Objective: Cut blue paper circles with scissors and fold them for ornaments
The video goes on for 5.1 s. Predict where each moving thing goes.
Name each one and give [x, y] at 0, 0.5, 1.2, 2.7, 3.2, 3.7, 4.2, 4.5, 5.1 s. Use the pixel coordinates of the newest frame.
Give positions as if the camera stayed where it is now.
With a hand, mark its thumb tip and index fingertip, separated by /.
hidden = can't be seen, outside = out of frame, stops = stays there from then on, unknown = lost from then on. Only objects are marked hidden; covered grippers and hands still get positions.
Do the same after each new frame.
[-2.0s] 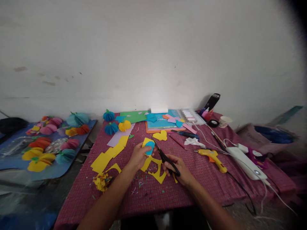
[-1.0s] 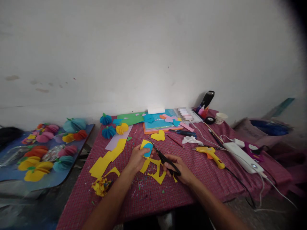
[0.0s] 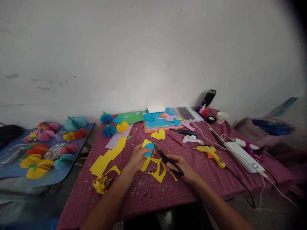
black-handled scissors: [167, 159] [167, 160] [168, 160] [171, 162] [171, 163] [172, 163] [174, 165] [175, 166] [177, 167]
blue paper circle on yellow paper: [149, 149] [149, 149] [149, 149] [150, 151] [151, 152] [152, 153] [152, 155] [153, 156] [154, 158]
left hand: [151, 150]/[152, 146] [152, 151]/[152, 147] [152, 151]/[152, 147] [153, 153]/[154, 150] [153, 154]/[154, 151] [154, 156]/[155, 152] [154, 158]/[156, 154] [155, 158]/[156, 155] [155, 161]/[157, 157]
right hand: [166, 164]/[163, 161] [167, 165]/[163, 161] [168, 164]/[164, 163] [171, 167]/[167, 163] [170, 167]/[166, 163] [172, 169]/[167, 164] [174, 170]/[168, 165] [174, 171]/[170, 167] [177, 173]/[171, 167]

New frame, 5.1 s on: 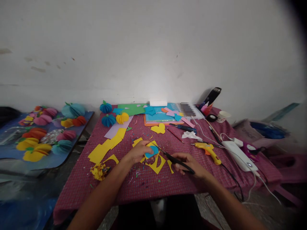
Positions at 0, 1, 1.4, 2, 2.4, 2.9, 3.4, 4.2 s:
blue paper circle on yellow paper: [153, 150] [153, 153] [153, 154] [153, 153] [153, 153] [154, 155] stops
left hand: [154, 153]/[156, 150] [155, 157]/[157, 153] [155, 157]/[156, 153] [155, 157]/[157, 152] [155, 157]/[156, 153] [155, 158]/[157, 154] stops

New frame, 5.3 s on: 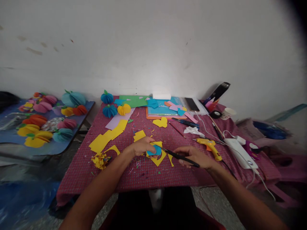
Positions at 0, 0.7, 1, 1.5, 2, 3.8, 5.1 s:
black-handled scissors: [179, 157] [181, 158] [182, 159] [181, 158] [180, 157] hidden [188, 155]
blue paper circle on yellow paper: [156, 150] [156, 152] [157, 153] [156, 152] [156, 153] [156, 142] [156, 138]
left hand: [157, 154]/[158, 150] [158, 156]/[158, 153] [159, 158]/[158, 155] [157, 156]/[158, 152] [158, 157]/[158, 154] [158, 144]/[158, 142] [157, 139]/[156, 137]

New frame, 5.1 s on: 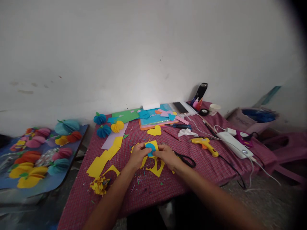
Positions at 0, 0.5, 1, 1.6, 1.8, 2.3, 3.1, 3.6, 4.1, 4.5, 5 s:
black-handled scissors: [183, 158] [174, 155] [175, 158] [177, 161] [171, 163] [172, 162] [165, 160] [164, 162] [162, 160] stops
blue paper circle on yellow paper: [151, 149] [147, 146] [147, 145] [148, 144] [147, 143] [146, 142] [145, 144] [146, 144] stops
left hand: [152, 149]/[151, 147] [148, 145]/[148, 143] [148, 145]/[147, 143] [149, 144]/[146, 143] [148, 143]/[145, 141] [147, 142]/[145, 141] [147, 142]/[144, 142] [147, 143]/[145, 143] [148, 144]/[148, 144] stops
right hand: [153, 153]/[151, 154] [176, 160]/[174, 157] unknown

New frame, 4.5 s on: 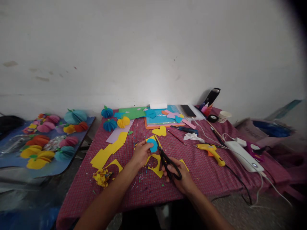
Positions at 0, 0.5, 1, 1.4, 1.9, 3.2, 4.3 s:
black-handled scissors: [166, 160] [166, 160] [165, 160] [166, 161] [165, 161] [168, 163] [172, 166]
right hand: [168, 166]/[164, 162] [167, 166]/[164, 162] [168, 166]/[164, 162] [168, 166]/[164, 161] [168, 166]/[164, 161] [168, 168]/[165, 162] [173, 170]/[169, 164]

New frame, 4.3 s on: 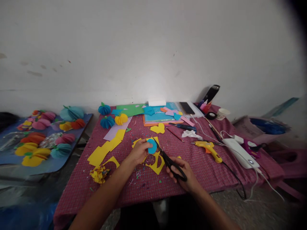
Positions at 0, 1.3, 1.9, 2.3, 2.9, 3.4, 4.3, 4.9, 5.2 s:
blue paper circle on yellow paper: [152, 146] [153, 148] [153, 149] [152, 150] [153, 151] [153, 152] [153, 154] stops
left hand: [153, 145]/[152, 144] [154, 148]/[154, 146] [154, 149]/[153, 148] [154, 150]/[154, 149] [154, 151]/[154, 150] [154, 153]/[154, 151] [154, 154]/[154, 152] stops

